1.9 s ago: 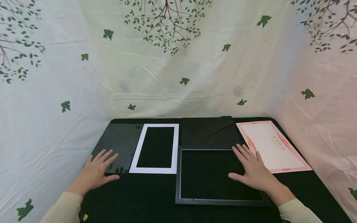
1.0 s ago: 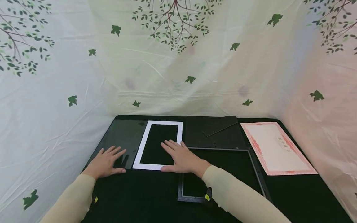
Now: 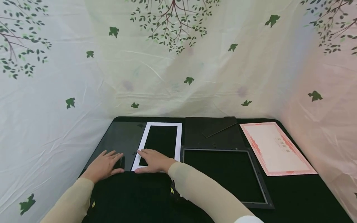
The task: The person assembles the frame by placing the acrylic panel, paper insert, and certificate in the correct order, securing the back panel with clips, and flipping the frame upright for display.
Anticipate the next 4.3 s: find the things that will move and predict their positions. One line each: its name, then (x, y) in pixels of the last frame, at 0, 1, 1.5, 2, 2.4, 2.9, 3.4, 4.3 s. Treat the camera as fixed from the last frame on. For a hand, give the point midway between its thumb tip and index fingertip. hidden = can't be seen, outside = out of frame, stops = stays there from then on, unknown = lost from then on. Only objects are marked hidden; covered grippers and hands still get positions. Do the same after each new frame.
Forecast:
clear acrylic panel: (120, 144) (119, 143) (121, 140) (129, 141) (135, 142) (147, 142) (160, 142) (194, 143)
left hand: (124, 162) (129, 160) (129, 159) (131, 156) (136, 158) (143, 156) (151, 151) (163, 139)
right hand: (137, 161) (134, 156) (137, 152) (151, 147) (158, 148) (168, 144) (190, 139) (230, 134)

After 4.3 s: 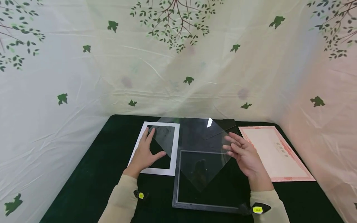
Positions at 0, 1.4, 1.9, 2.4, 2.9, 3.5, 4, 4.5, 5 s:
clear acrylic panel: (192, 146) (210, 156) (201, 147) (199, 145) (205, 148) (218, 154) (220, 165) (221, 170) (221, 171)
left hand: (160, 140) (174, 143) (169, 138) (168, 137) (179, 143) (189, 164) (192, 178) (195, 187) (195, 190)
right hand: (230, 138) (238, 139) (235, 133) (224, 138) (228, 145) (245, 146) (244, 155) (244, 158) (244, 159)

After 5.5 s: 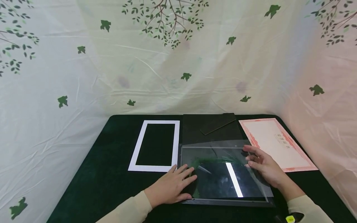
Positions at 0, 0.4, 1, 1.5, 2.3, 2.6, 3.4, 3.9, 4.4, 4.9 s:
left hand: (195, 187) (196, 188) (194, 191) (193, 190) (193, 191) (191, 187) (190, 183) (190, 183) (181, 173) (167, 168)
right hand: (246, 154) (247, 154) (245, 157) (241, 163) (239, 171) (239, 171) (238, 171) (239, 171) (240, 170) (241, 168)

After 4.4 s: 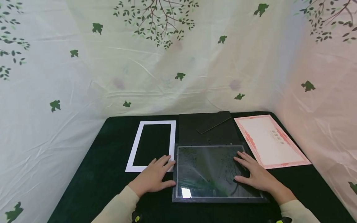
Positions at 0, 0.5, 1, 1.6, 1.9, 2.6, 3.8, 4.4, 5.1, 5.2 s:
white paper mat border: (153, 145) (153, 145) (153, 145) (153, 144) (158, 143) (177, 137) (188, 136) (200, 140) (209, 148) (210, 149)
left hand: (176, 172) (163, 168) (163, 169) (161, 167) (169, 167) (193, 166) (188, 155) (170, 135) (177, 136) (178, 138)

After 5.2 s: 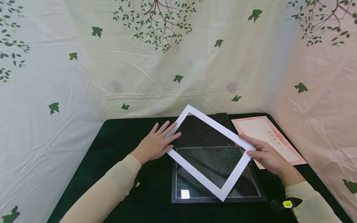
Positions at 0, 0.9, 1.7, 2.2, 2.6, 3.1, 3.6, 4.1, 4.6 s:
white paper mat border: (208, 150) (211, 155) (212, 157) (215, 157) (218, 156) (215, 162) (215, 167) (214, 169) (214, 170)
left hand: (177, 139) (177, 148) (180, 167) (184, 167) (188, 170) (186, 179) unknown
right hand: (244, 143) (245, 141) (243, 138) (245, 142) (247, 140) (242, 142) (241, 147) (239, 151) (238, 154)

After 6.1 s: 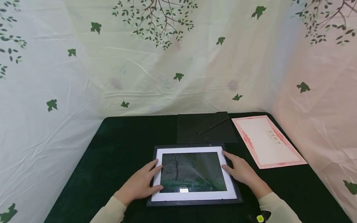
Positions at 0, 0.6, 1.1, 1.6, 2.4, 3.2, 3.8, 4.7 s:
pink-bordered certificate: (267, 141) (267, 141) (267, 141) (267, 141) (268, 139) (253, 151) (245, 150) (219, 155)
left hand: (164, 176) (163, 176) (164, 170) (188, 160) (230, 158) (233, 157) (221, 152) (191, 150)
right hand: (223, 158) (222, 161) (253, 157) (261, 162) (258, 160) (232, 161) (230, 161) (238, 156)

